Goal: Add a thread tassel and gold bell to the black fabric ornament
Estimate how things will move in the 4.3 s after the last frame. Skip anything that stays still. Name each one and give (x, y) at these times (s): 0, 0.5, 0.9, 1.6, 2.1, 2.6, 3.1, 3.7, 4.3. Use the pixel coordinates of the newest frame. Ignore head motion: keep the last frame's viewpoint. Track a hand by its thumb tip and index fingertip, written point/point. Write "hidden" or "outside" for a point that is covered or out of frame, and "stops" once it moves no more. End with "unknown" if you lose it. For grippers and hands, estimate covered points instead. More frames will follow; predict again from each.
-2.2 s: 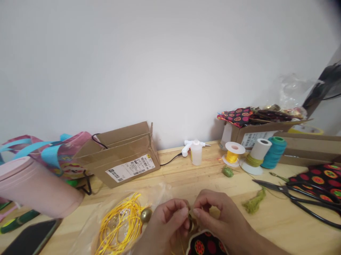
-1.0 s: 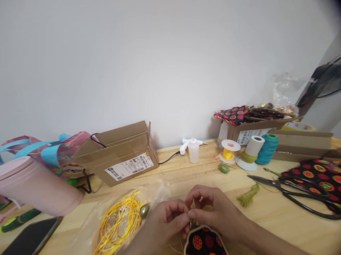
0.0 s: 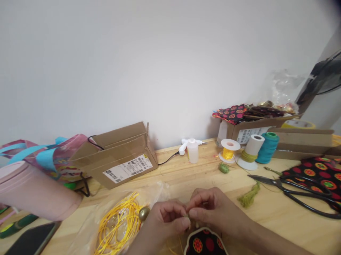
gold bell cap: (191, 225) (188, 225) (188, 226) (184, 224) (188, 219) stops
left hand: (191, 221)/(190, 223) (190, 216)/(191, 221) (189, 215)/(189, 219) (187, 212)/(187, 217) (186, 208)/(187, 213) (185, 205)/(187, 210) (186, 205)/(188, 209) (186, 207)/(186, 210) (186, 209)/(188, 213)
right hand: (189, 213)/(187, 215) (192, 212)/(191, 218) (192, 216)/(192, 222) (191, 217)/(189, 220) (190, 214)/(189, 216) (188, 212)/(186, 213) (186, 208)/(183, 215) (189, 208)/(186, 211) (190, 209)/(185, 213)

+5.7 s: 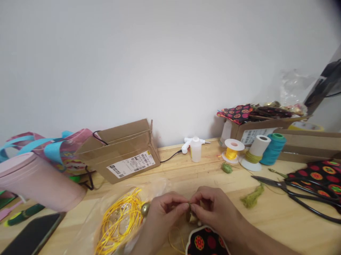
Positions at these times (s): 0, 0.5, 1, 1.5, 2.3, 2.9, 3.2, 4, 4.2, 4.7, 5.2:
gold bell cap: (190, 216) (192, 213) (191, 214) (191, 214) (190, 217) (192, 215) (190, 219) (188, 225) (188, 226) (190, 224) (188, 214)
left hand: (189, 206)/(190, 205) (191, 201)/(190, 203) (193, 202)/(190, 206) (193, 205)/(191, 210) (192, 201)/(189, 206) (192, 203)/(190, 209) (194, 209)/(190, 214) (192, 218)/(190, 220) (193, 220)/(191, 222) (192, 219)/(191, 219) (189, 205)/(186, 206)
right hand: (194, 205)/(190, 210) (198, 201)/(194, 206) (199, 201)/(197, 208) (199, 203)/(197, 209) (194, 208)/(192, 214) (195, 203)/(195, 210) (195, 206)/(196, 214) (195, 210)/(197, 216) (195, 211)/(197, 217) (198, 216)/(200, 223) (195, 205)/(198, 207)

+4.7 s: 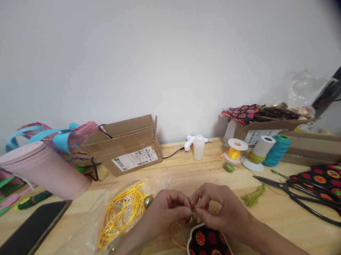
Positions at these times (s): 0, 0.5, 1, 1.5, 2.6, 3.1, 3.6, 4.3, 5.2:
gold bell cap: (191, 217) (190, 208) (193, 211) (196, 210) (192, 211) (195, 211) (193, 210) stops
left hand: (194, 213)/(193, 212) (191, 200)/(188, 200) (196, 208)/(191, 205) (192, 202)/(194, 204) (195, 204)/(191, 204) (197, 206)/(192, 205) (194, 204)/(187, 205) (190, 198)/(186, 199) (191, 196)/(185, 200)
right hand: (199, 211)/(202, 217) (197, 200)/(200, 202) (198, 204)/(196, 204) (195, 198)/(192, 190) (195, 200)/(190, 204) (198, 200)/(197, 208) (197, 208)/(197, 214) (194, 204)/(192, 208) (198, 200)/(195, 204)

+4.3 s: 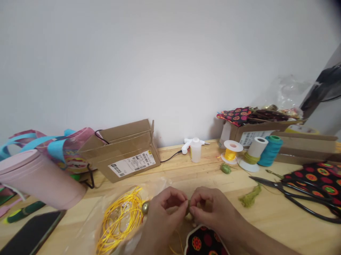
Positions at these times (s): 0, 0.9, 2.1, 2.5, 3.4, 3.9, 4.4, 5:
left hand: (189, 202)/(184, 203) (190, 200)/(184, 204) (192, 206)/(194, 198) (191, 203)/(193, 208) (188, 210)/(189, 211) (185, 215)/(189, 214) (184, 215)/(189, 213) (185, 213)/(189, 204)
right hand: (193, 208)/(191, 212) (196, 203)/(194, 208) (198, 198)/(195, 203) (197, 202)/(192, 203) (198, 210)/(194, 212) (200, 211)/(197, 212) stops

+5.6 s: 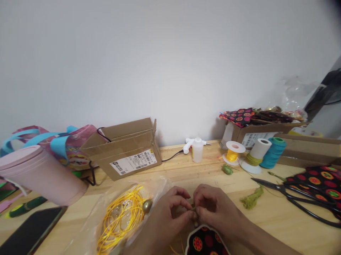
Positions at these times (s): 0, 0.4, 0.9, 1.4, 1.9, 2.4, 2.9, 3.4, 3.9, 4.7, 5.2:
gold bell cap: (194, 214) (192, 213) (193, 213) (195, 212) (192, 210) (192, 206) (190, 208) (182, 207) (185, 208) (203, 210) (192, 203)
black patterned fabric ornament: (206, 246) (206, 245) (207, 246) (206, 245) (206, 245) (206, 240) (206, 237) (216, 215) (212, 225) (214, 228) (215, 223)
left hand: (193, 212)/(196, 214) (189, 206)/(194, 209) (187, 209)/(192, 214) (191, 211)/(194, 210) (188, 205)/(190, 208) (186, 203)/(184, 186) (190, 217)/(190, 190) (185, 216)/(187, 197) (191, 215)/(192, 200) (188, 217)/(192, 207) (185, 207)/(193, 202)
right hand: (201, 211)/(198, 212) (197, 211)/(194, 208) (200, 211)/(198, 212) (197, 208)/(196, 208) (194, 221)/(191, 210) (199, 215)/(190, 199) (195, 217)/(190, 202) (204, 190)/(203, 197) (197, 208)/(189, 206) (191, 212)/(196, 214) (196, 198)/(193, 203)

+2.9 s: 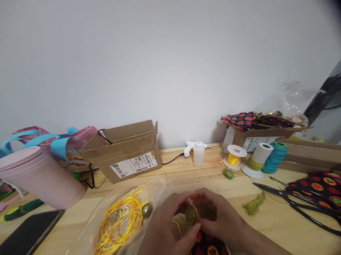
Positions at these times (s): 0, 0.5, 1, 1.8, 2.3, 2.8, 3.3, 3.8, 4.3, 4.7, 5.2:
gold bell cap: (191, 214) (184, 212) (187, 214) (205, 216) (194, 208) (191, 208) (193, 209) (190, 200) (190, 218) (188, 212) (190, 213)
black patterned fabric ornament: (208, 244) (219, 221) (215, 233) (217, 236) (217, 230) (218, 232) (221, 232) (228, 228) (235, 233) (236, 231) (238, 242)
left hand: (192, 223)/(192, 195) (187, 222)/(190, 202) (193, 222)/(195, 206) (190, 224)/(194, 213) (187, 213)/(195, 207) (184, 214)/(192, 215) (189, 211)/(194, 218) (185, 204)/(185, 210) (202, 220)/(209, 210) (196, 217)/(196, 201) (199, 218)/(196, 204)
right hand: (196, 223)/(191, 207) (207, 195)/(206, 203) (199, 214)/(191, 211) (193, 218)/(198, 220) (198, 203)/(195, 208) (199, 202)/(196, 209) (197, 204)/(197, 207) (202, 197)/(200, 203) (207, 206)/(204, 213) (206, 200)/(204, 207) (206, 223)/(194, 199)

